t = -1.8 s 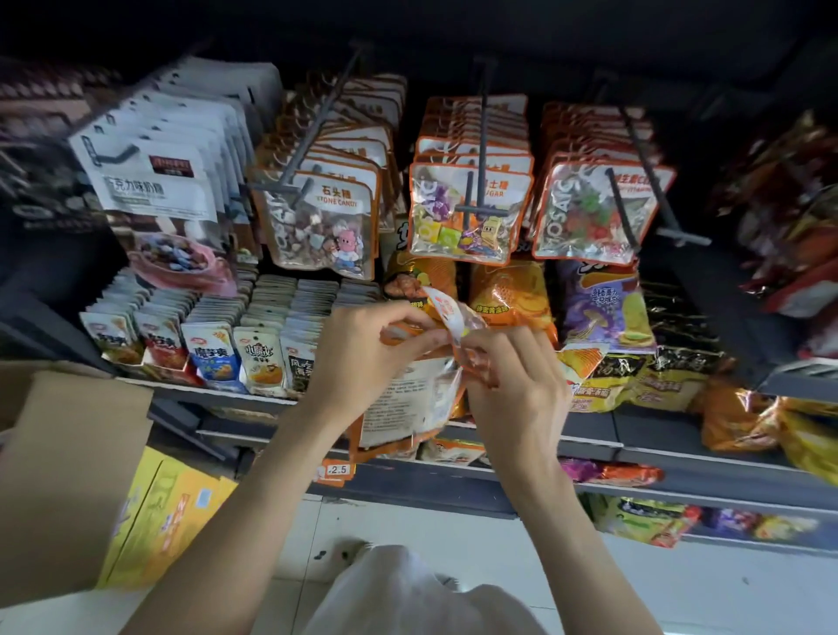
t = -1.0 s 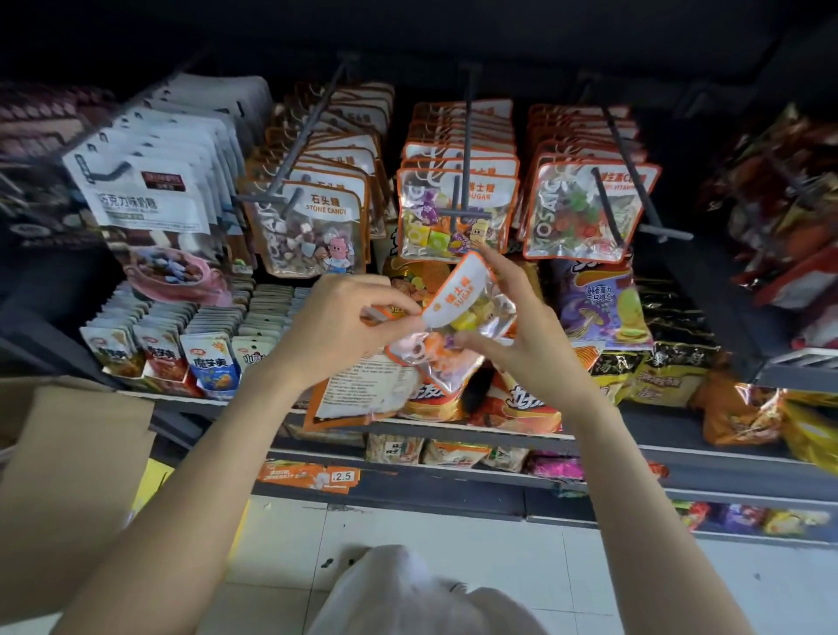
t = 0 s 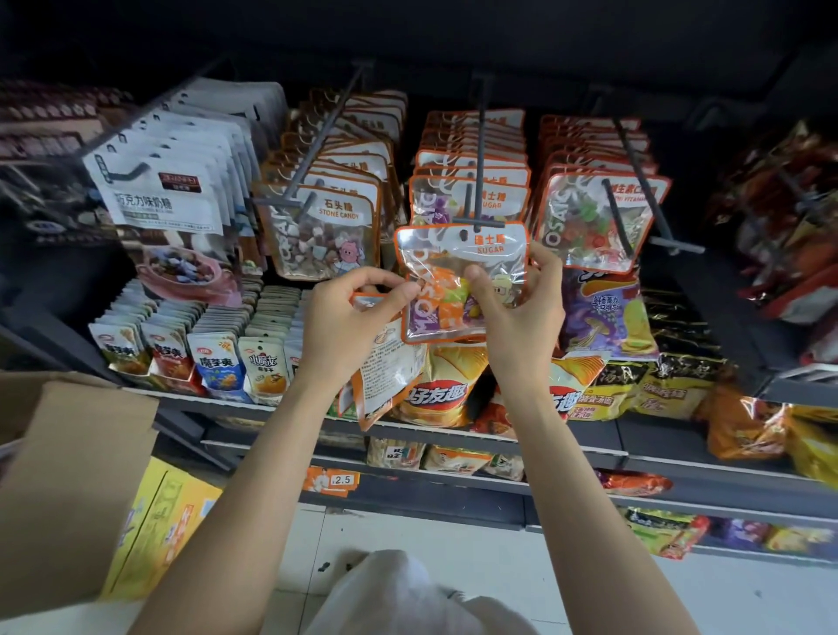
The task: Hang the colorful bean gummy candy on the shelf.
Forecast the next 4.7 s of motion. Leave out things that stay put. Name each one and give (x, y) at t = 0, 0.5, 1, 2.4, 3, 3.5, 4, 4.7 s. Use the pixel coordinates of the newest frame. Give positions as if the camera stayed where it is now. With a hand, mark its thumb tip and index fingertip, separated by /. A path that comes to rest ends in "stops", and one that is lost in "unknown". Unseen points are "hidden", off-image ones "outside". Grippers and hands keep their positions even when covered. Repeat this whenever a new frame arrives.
Swiss candy bag with mostly orange sweets: (462, 281) (466, 225) (468, 228) (468, 228) (468, 228) hidden hidden hidden
Swiss candy bag with yellow and purple sweets: hidden hidden hidden (405, 319) (464, 264) (464, 237) (465, 219) (469, 228)
brown-edged stone candy bag: (388, 364) (399, 341) (383, 388) (511, 384) (485, 320) (480, 276) (500, 265) (418, 354)
left hand: (414, 282)/(410, 284) (413, 263)/(412, 261) (387, 313)/(387, 318) (414, 276)/(420, 266) (427, 244)/(419, 234) (428, 202)/(425, 202) (440, 238)/(442, 192) (387, 320)/(401, 305)
right hand: (472, 263)/(516, 244) (480, 218)/(504, 192) (408, 380)/(416, 344) (524, 362)/(528, 342) (515, 289)/(517, 283) (510, 243)/(511, 247) (530, 240)/(543, 231) (425, 356)/(433, 313)

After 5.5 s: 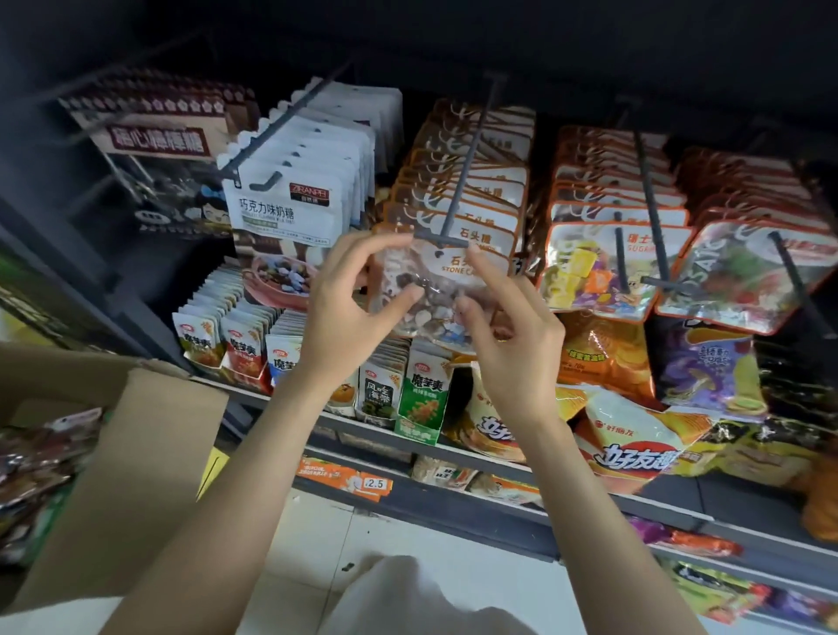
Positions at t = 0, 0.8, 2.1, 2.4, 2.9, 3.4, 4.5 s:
brown-edged stone candy bag: (437, 291) (446, 261) hidden hidden hidden hidden hidden
left hand: (422, 282)/(407, 229) (431, 254)/(407, 206) outside outside (4, 477)/(6, 435) (9, 473)/(17, 426) outside
right hand: (471, 296)/(480, 245) (479, 272)/(501, 229) outside outside (75, 455)/(74, 440) (60, 447)/(59, 429) (12, 383)/(40, 379)

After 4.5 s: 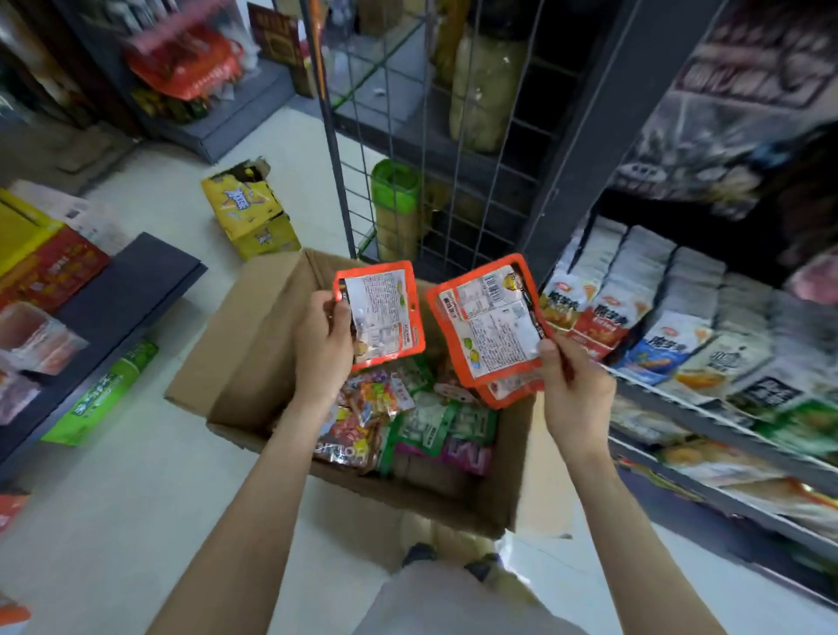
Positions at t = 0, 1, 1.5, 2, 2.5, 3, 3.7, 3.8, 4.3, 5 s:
vitamin C gummy bag: (491, 321) outside outside outside outside outside outside outside hidden hidden
colorful bean gummy bag: (511, 384) outside outside outside outside outside outside outside outside outside
colorful bean gummy bag: (380, 314) outside outside outside outside outside outside outside outside outside
left hand: (343, 297)/(347, 301) outside outside outside outside outside outside outside outside outside
right hand: (548, 337)/(540, 332) outside outside outside outside outside outside outside outside outside

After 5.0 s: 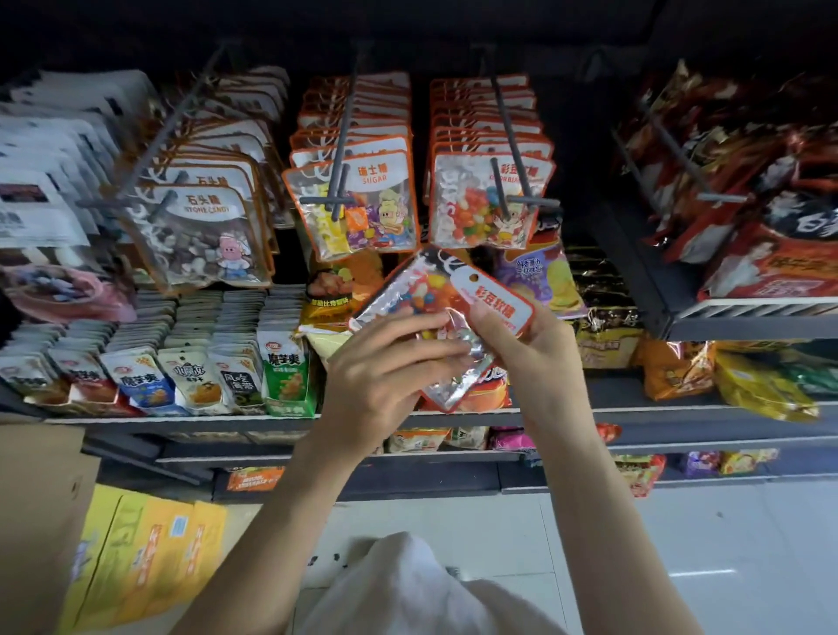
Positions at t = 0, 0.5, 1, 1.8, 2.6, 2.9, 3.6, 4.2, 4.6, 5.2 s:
colorful bean gummy bag: (443, 325) (424, 282) (489, 270) (496, 261) (489, 223) (488, 191) (486, 202) stops
left hand: (446, 347)/(469, 349) (376, 295)/(333, 236) (458, 288)/(458, 201) (468, 265)/(469, 188) (449, 227)/(454, 189) (471, 246)/(458, 162) (307, 380)/(305, 343) outside outside outside
right hand: (472, 304)/(468, 299) (443, 261)/(456, 242) (522, 242)/(516, 225) (530, 242)/(527, 222) (499, 225)/(520, 200) (492, 208)/(523, 147) (403, 365)/(398, 344) outside outside outside

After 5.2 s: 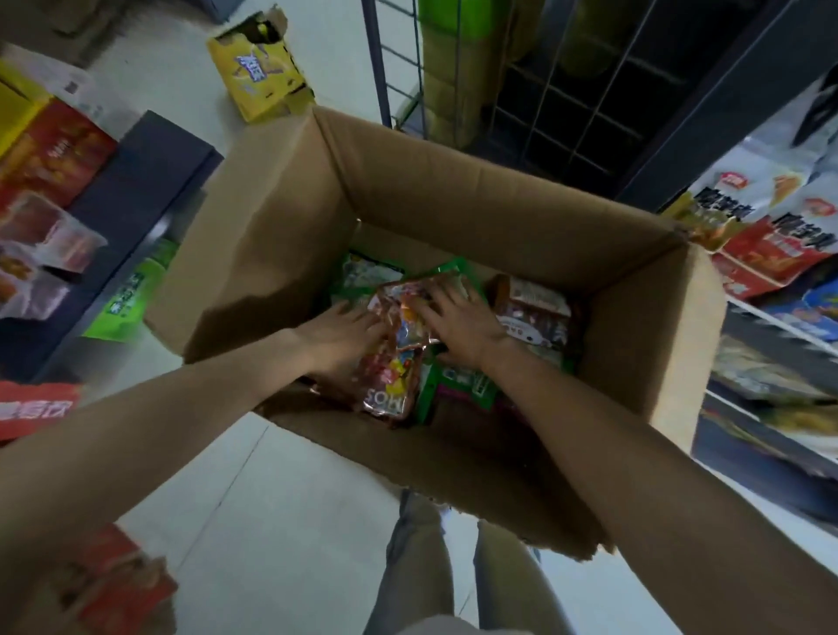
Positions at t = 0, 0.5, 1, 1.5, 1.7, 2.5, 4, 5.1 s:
Swiss candy bag with green and orange sweets: (416, 312) (436, 315) (435, 302) (606, 307) outside hidden hidden hidden
Swiss candy bag with red and yellow sweets: (388, 367) (386, 356) (381, 358) (403, 268) (467, 267) hidden hidden hidden
left hand: (368, 392)/(393, 320) (369, 385)/(408, 309) (376, 357)/(406, 313) (385, 272)/(381, 260) (460, 272)/(448, 261) unknown
right hand: (438, 350)/(414, 292) (452, 333)/(440, 297) (459, 318)/(450, 259) (614, 307)/(617, 286) (837, 332)/(835, 318) unknown

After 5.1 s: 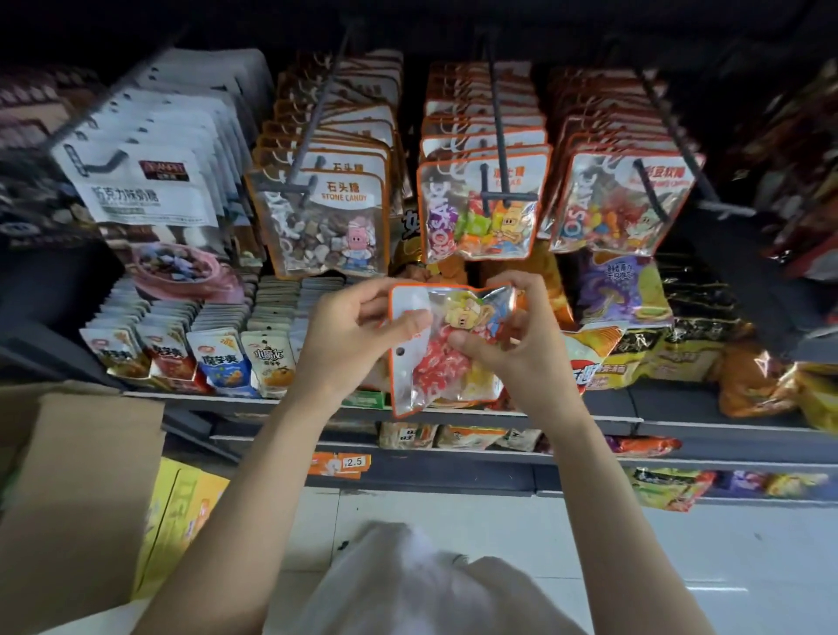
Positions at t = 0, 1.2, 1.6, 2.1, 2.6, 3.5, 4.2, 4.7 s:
Swiss candy bag with yellow and green sweets: hidden (473, 246) (484, 211) (476, 218) (474, 197) hidden hidden hidden
Swiss candy bag with red and yellow sweets: (452, 347) (518, 314) (548, 292) (536, 278) (497, 251) (485, 228) (454, 236) hidden
left hand: (434, 315)/(426, 285) (449, 213)/(444, 199) (451, 206)/(459, 158) (444, 216)/(453, 171) (449, 238)/(449, 212) (458, 254)/(446, 180) (332, 299)/(344, 282) outside/(3, 592)
right hand: (446, 336)/(485, 281) (511, 301)/(557, 255) (551, 275)/(600, 244) (564, 280)/(603, 263) (530, 263)/(566, 265) (500, 245)/(567, 201) (443, 314)/(454, 303) (243, 553)/(240, 526)

